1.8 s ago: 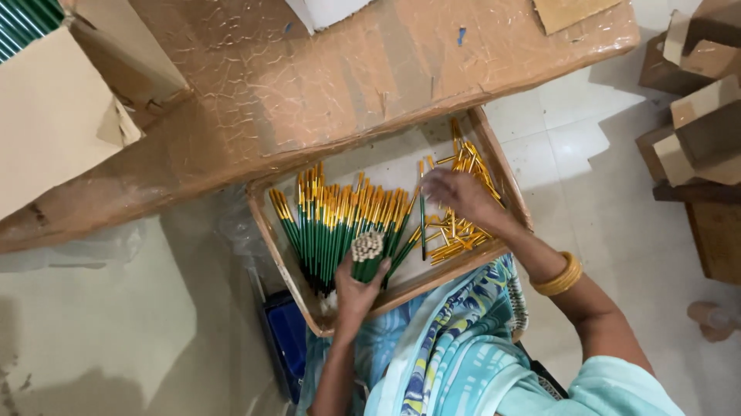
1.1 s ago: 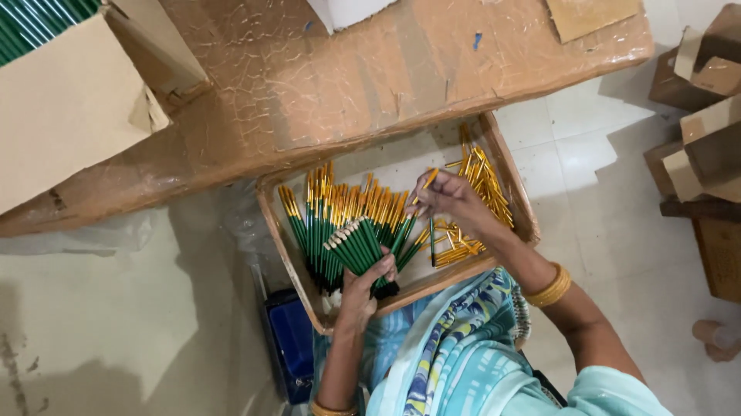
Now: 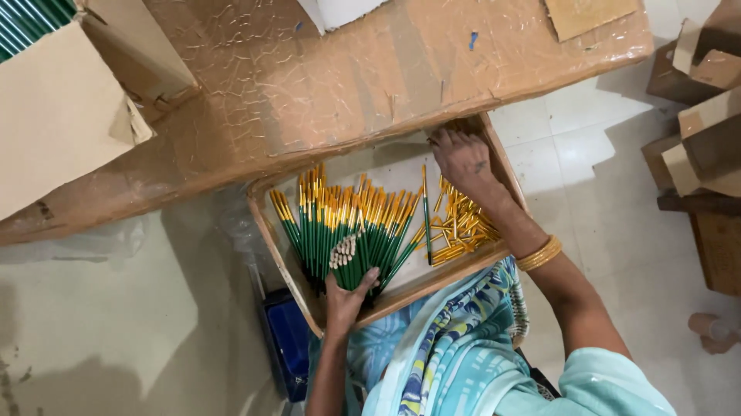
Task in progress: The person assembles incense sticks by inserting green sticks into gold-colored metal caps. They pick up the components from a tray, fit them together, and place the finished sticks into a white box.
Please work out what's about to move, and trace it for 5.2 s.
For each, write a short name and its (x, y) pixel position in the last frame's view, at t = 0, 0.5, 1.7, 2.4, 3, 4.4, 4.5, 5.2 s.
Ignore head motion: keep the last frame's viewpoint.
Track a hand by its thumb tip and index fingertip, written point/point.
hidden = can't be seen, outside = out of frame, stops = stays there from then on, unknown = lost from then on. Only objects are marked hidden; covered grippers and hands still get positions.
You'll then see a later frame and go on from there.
bundle of green sticks: (347, 261) (363, 247) (350, 244) (355, 261) (357, 241) (355, 246) (355, 243) (362, 261)
left hand: (375, 271)/(368, 266) (392, 260)/(385, 249) (381, 253)/(376, 244) (379, 270)/(370, 263) (384, 249)/(380, 243) (383, 255)/(379, 246) (384, 254)/(381, 245) (383, 270)/(369, 257)
right hand: (439, 149)/(443, 137) (419, 191)/(415, 196) (412, 182)/(411, 186) (454, 145)/(453, 138) (418, 184)/(414, 189) (418, 191)/(413, 194) (419, 194)/(414, 200) (428, 181)/(432, 175)

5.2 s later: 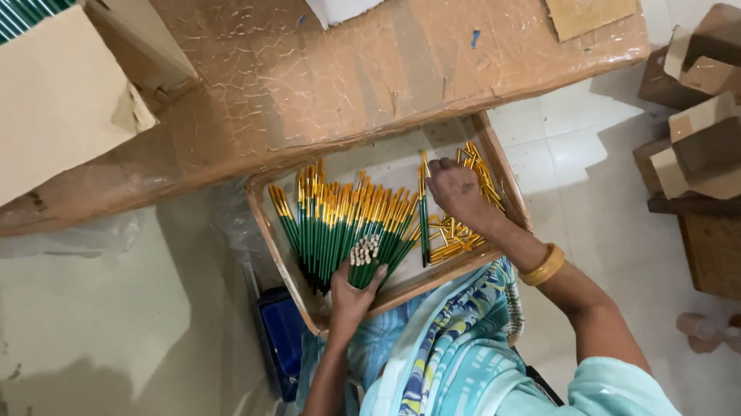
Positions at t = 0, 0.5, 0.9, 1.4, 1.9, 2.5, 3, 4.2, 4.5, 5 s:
bundle of green sticks: (364, 261) (351, 246) (360, 239) (368, 240) (358, 258) (350, 252) (361, 248) (388, 233) (357, 238) (387, 246)
gold metal cap: hidden (412, 163) (416, 182) (425, 200) hidden hidden hidden hidden hidden hidden
gold metal cap: hidden hidden hidden hidden hidden (421, 168) (420, 204) hidden hidden hidden
left hand: (384, 269)/(370, 257) (379, 257)/(370, 241) (388, 249)/(384, 240) (391, 252)/(391, 249) (379, 260)/(364, 249) (378, 261)/(374, 248) (386, 256)/(387, 248) (405, 246)/(394, 238) (379, 246)/(372, 241) (401, 258)/(397, 244)
right hand: (430, 183)/(434, 177) (421, 174)/(422, 167) (420, 187)/(410, 187) (422, 199)/(420, 202) (435, 183)/(441, 178) (422, 174)/(424, 168) (421, 198)/(418, 203) (450, 229)/(443, 209) (446, 233)/(428, 221) (444, 233)/(430, 221)

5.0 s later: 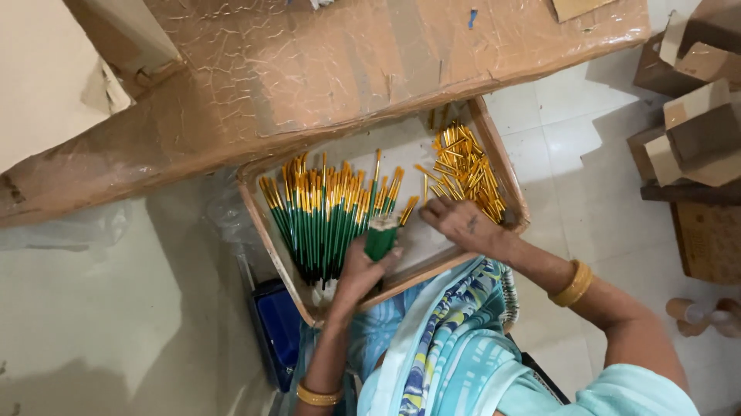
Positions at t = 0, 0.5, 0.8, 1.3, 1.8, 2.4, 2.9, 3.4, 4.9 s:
bundle of green sticks: (380, 238) (351, 241) (351, 237) (360, 243) (336, 257) (353, 241) (352, 252) (337, 248) (353, 240)
gold metal cap: hidden (402, 146) (402, 146) (402, 146) (402, 170) (403, 201) hidden hidden hidden
green stick with gold tip: hidden hidden hidden hidden (395, 227) (416, 198) (433, 175) (413, 203) hidden
left hand: (394, 250)/(390, 236) (378, 252)/(373, 247) (376, 247)/(374, 236) (388, 247)/(382, 239) (361, 261)/(356, 253) (380, 248)/(376, 238) (368, 252)/(356, 238) (364, 246)/(359, 242) (380, 250)/(379, 240)
right hand: (438, 224)/(423, 212) (427, 161)/(430, 156) (418, 183)/(412, 187) (410, 204)/(408, 207) (395, 150)/(394, 139) (404, 197)/(402, 202) (432, 213)/(440, 212) (416, 232)/(425, 231) (413, 193)/(412, 198)

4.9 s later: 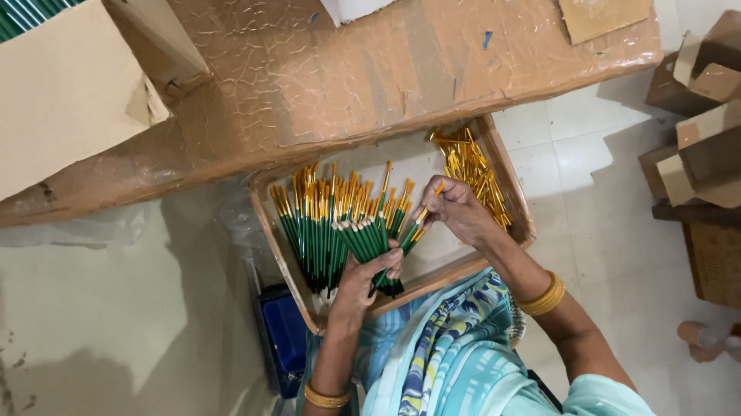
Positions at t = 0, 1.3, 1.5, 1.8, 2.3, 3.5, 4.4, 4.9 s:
bundle of green sticks: (368, 243) (362, 246) (365, 243) (368, 247) (371, 263) (365, 262) (366, 244) (354, 262)
gold metal cap: hidden (434, 190) (433, 199) (435, 205) hidden hidden hidden hidden
left hand: (395, 253)/(393, 244) (388, 254)/(385, 244) (392, 254)/(391, 245) (397, 255)/(394, 247) (387, 271)/(378, 256) (384, 264)/(377, 251) (392, 251)/(393, 242) (376, 264)/(372, 262)
right hand: (429, 198)/(427, 204) (433, 190)/(431, 192) (435, 196)/(432, 201) (434, 204)/(433, 207) (440, 196)/(442, 194) (421, 193)/(423, 189) (421, 203)/(420, 208) (435, 146)/(424, 131)

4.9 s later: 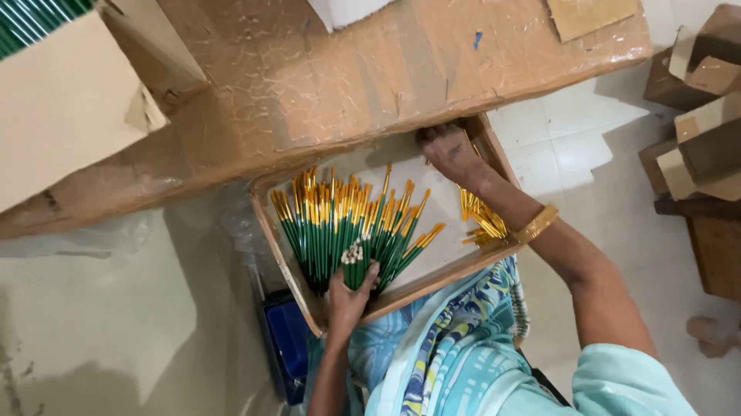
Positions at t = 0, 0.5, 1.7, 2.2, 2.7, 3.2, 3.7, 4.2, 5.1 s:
bundle of green sticks: (354, 265) (353, 245) (351, 250) (355, 242) (362, 245) (353, 263) (352, 251) (370, 263) (361, 245)
gold metal cap: hidden hidden hidden (420, 174) (423, 197) hidden hidden hidden hidden
gold metal cap: hidden hidden hidden (390, 160) (390, 160) (398, 179) (406, 198) hidden hidden
gold metal cap: hidden hidden hidden (416, 151) (416, 151) (416, 151) (416, 151) (416, 151) (410, 206)
left hand: (376, 267)/(372, 265) (377, 250)/(378, 239) (372, 255)/(362, 244) (381, 248)/(379, 235) (390, 251)/(389, 242) (372, 268)/(366, 261) (376, 255)/(377, 244) (376, 269)/(365, 253) (387, 252)/(386, 242)
right hand: (432, 149)/(421, 135) (421, 177)/(417, 177) (406, 152)/(401, 141) (419, 173)/(417, 172) (421, 195)/(418, 202) (397, 179)/(393, 163) (406, 198)/(402, 201) (402, 185)/(406, 174) (409, 209)/(409, 207)

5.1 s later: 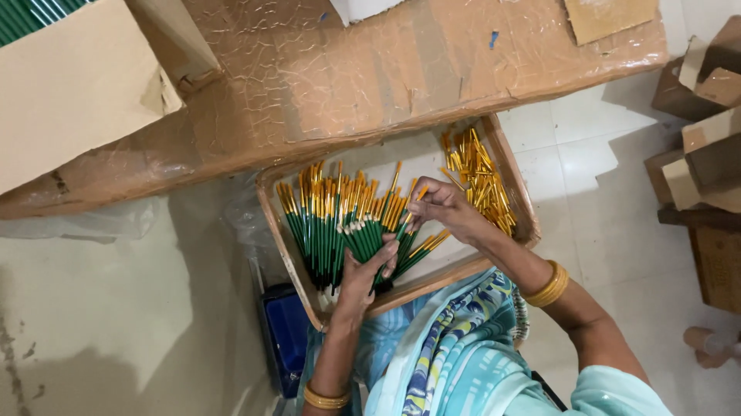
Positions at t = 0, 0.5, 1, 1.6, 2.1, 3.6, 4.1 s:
bundle of green sticks: (366, 240) (356, 259) (356, 243) (371, 239) (365, 250) (357, 251) (371, 251)
gold metal cap: hidden hidden (433, 152) (425, 199) hidden hidden hidden
gold metal cap: hidden hidden hidden hidden hidden (429, 180) (420, 208)
left hand: (392, 247)/(392, 237) (372, 265)/(368, 260) (385, 249)/(378, 237) (401, 245)/(398, 241) (383, 250)/(374, 241) (379, 258)/(380, 255) (398, 255)/(397, 245)
right hand: (416, 205)/(415, 203) (450, 164)/(445, 150) (435, 164)/(432, 160) (421, 207)/(420, 209) (429, 164)/(428, 154) (422, 183)/(424, 179) (418, 209)/(417, 212)

